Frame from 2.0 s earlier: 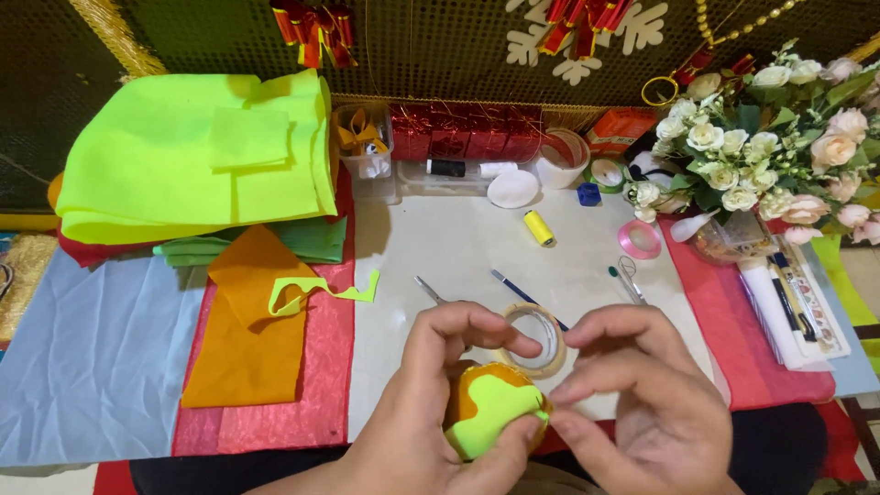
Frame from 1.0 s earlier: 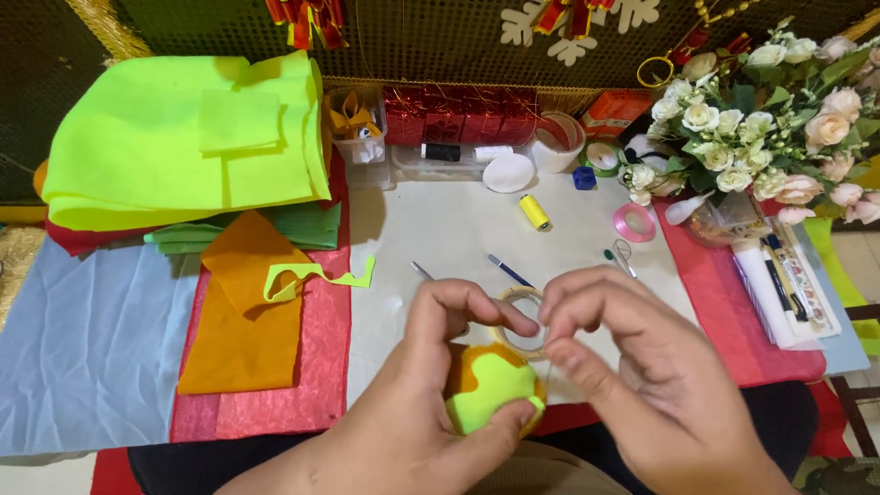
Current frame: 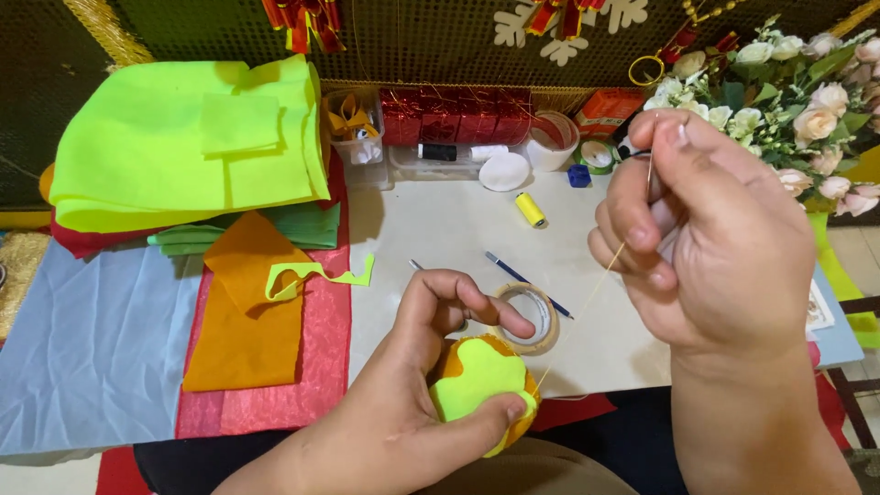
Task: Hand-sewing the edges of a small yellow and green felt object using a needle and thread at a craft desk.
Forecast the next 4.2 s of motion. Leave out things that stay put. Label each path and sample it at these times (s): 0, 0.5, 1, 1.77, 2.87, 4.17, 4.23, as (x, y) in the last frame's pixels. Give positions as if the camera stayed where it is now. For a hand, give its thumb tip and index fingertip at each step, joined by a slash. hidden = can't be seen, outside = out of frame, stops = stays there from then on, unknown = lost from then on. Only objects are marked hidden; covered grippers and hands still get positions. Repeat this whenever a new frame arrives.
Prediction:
round orange and neon green felt piece: (484, 389) (486, 397) (478, 374) (472, 289) (497, 331) (475, 360) (476, 360)
sewing needle with yellow thread: (650, 168) (650, 128) hidden hidden (572, 389) (543, 388) (543, 388)
left hand: (522, 400)/(487, 321) (523, 408)/(491, 326) (514, 385)/(477, 311) (476, 311)/(478, 309) (473, 390)/(518, 315) (502, 393)/(504, 349) (500, 392)/(501, 348)
right hand: (656, 135)/(636, 146) (663, 101)/(635, 113) (656, 135)/(633, 136) unknown

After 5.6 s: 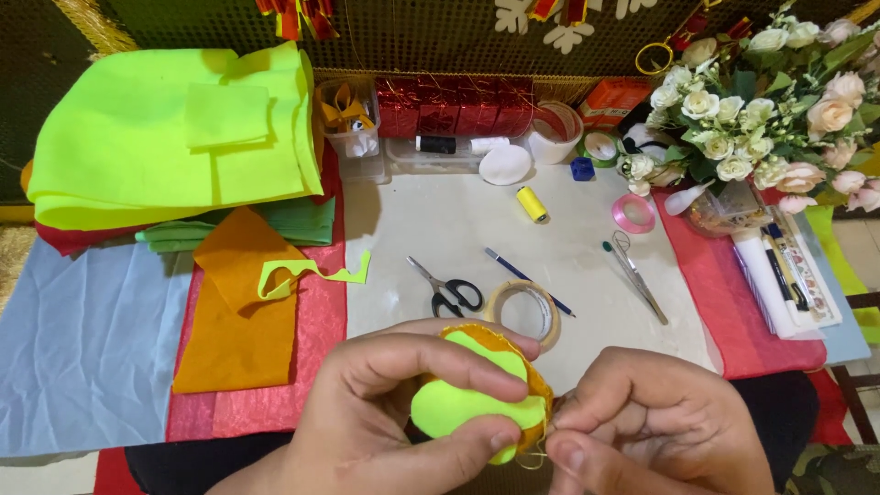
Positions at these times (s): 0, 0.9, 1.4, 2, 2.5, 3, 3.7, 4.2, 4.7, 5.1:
round orange and neon green felt piece: (481, 391) (483, 419) (480, 426) (483, 426) (485, 431) (490, 436) (491, 432) stops
left hand: (512, 433)/(517, 389) (515, 466)/(523, 428) (518, 454)/(511, 446) (520, 454)/(510, 448) (528, 454)/(517, 450) (535, 451)/(533, 446) (534, 447)/(531, 442) (531, 452)/(532, 447) (531, 463)/(537, 443) (526, 462)/(533, 430)
right hand: (558, 440)/(564, 443) (558, 458)/(571, 450) (551, 487)/(558, 455) outside/(554, 462) (549, 483)/(558, 456) (552, 479)/(567, 456) (563, 479)/(570, 450) (562, 476)/(565, 451) (564, 486)/(568, 453) (573, 490)/(572, 445)

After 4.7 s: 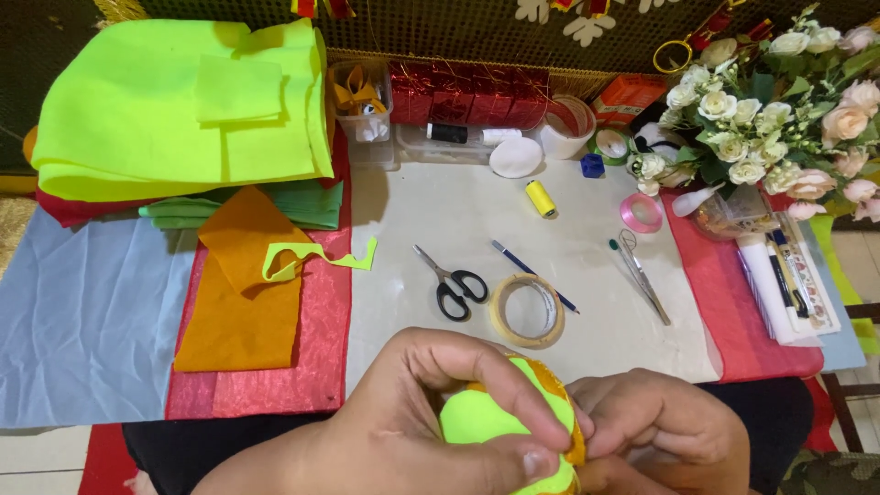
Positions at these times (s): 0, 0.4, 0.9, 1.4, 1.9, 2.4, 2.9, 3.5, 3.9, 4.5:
round orange and neon green felt piece: (512, 425) (505, 421) (510, 419) (504, 374) (501, 366) (503, 364) (517, 370) (522, 404) (525, 407) (503, 355)
sewing needle with yellow thread: hidden hidden hidden hidden hidden hidden (644, 342) outside outside (633, 336)
left hand: (554, 456)/(560, 437) (547, 455)/(554, 424) (556, 450)/(560, 421) (549, 396)/(555, 369) (537, 377)/(561, 335) (543, 376)/(568, 328) (552, 389)/(576, 323) (564, 428)/(589, 364) (566, 431)/(591, 364) (529, 381)/(477, 322)
right hand: (583, 481)/(586, 449) (592, 485)/(590, 441) (598, 484)/(595, 419) (598, 416)/(618, 357) (552, 359)/(545, 356) (564, 350)/(562, 366) (659, 338)/(646, 339) outside outside (618, 350)/(576, 325)

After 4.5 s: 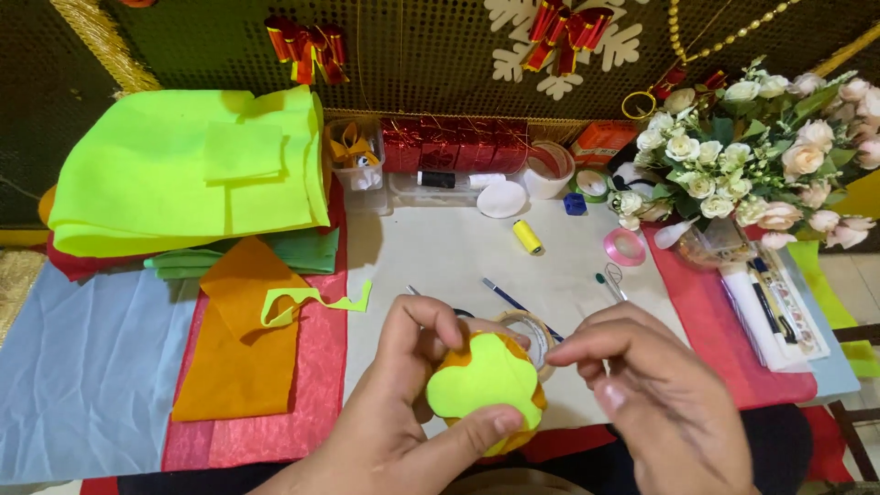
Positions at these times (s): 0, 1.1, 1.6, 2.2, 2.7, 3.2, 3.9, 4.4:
round orange and neon green felt piece: (485, 389) (439, 303) (431, 296) (440, 345) (455, 369) (459, 375) (464, 383) (465, 391)
sewing needle with yellow thread: (606, 367) (623, 338) hidden hidden (504, 432) (509, 445) (514, 435) (517, 455)
left hand: (510, 414)/(462, 359) (458, 330)/(451, 316) (443, 312)/(464, 292) (458, 378)/(473, 344) (483, 413)/(483, 375) (486, 423)/(488, 385) (496, 424)/(501, 394) (496, 438)/(498, 387)
right hand: (593, 381)/(555, 359) (660, 338)/(694, 332) (653, 325)/(637, 316) (580, 473)/(576, 457) (530, 468)/(520, 445) (531, 490)/(521, 459) (534, 464)/(533, 454) (530, 472)/(531, 452)

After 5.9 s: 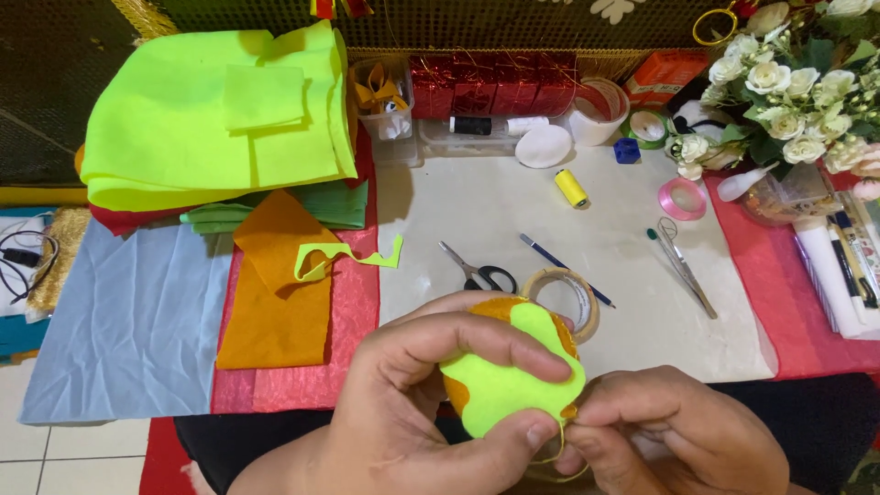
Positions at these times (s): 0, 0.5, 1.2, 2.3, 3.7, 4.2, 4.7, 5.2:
round orange and neon green felt piece: (513, 368) (511, 368) (529, 386) (533, 353) (512, 327) (513, 347) (518, 355) (522, 362)
sewing needle with yellow thread: hidden hidden (565, 427) (804, 287) hidden hidden (574, 419) (573, 421)
left hand: (545, 420)/(552, 367) (544, 417)/(553, 369) (561, 447)/(574, 390) (567, 394)/(585, 340) (543, 356)/(554, 314) (548, 383)/(555, 328) (549, 393)/(559, 339) (555, 403)/(563, 348)
right hand: (589, 451)/(580, 423) (571, 436)/(585, 414) (575, 451)/(606, 380) (810, 288)/(786, 286) unknown

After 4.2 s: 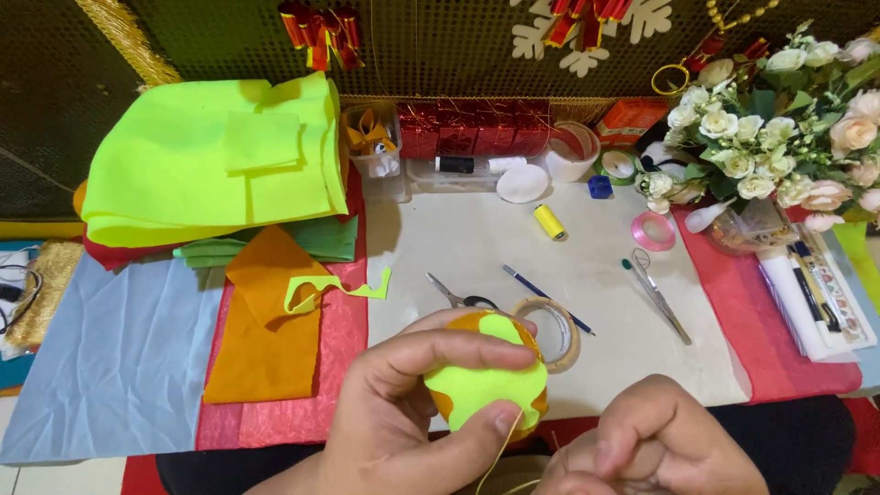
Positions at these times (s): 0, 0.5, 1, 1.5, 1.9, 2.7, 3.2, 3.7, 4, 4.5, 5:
round orange and neon green felt piece: (485, 374) (490, 381) (494, 388) (502, 388) (506, 386) (497, 396) (503, 404) (506, 409) stops
left hand: (517, 407)/(522, 355) (519, 416)/(526, 366) (524, 426)/(531, 374) (532, 425)/(538, 377) (529, 436)/(505, 334) (512, 390)/(523, 354) (522, 402)/(528, 366) (522, 407)/(535, 372) stops

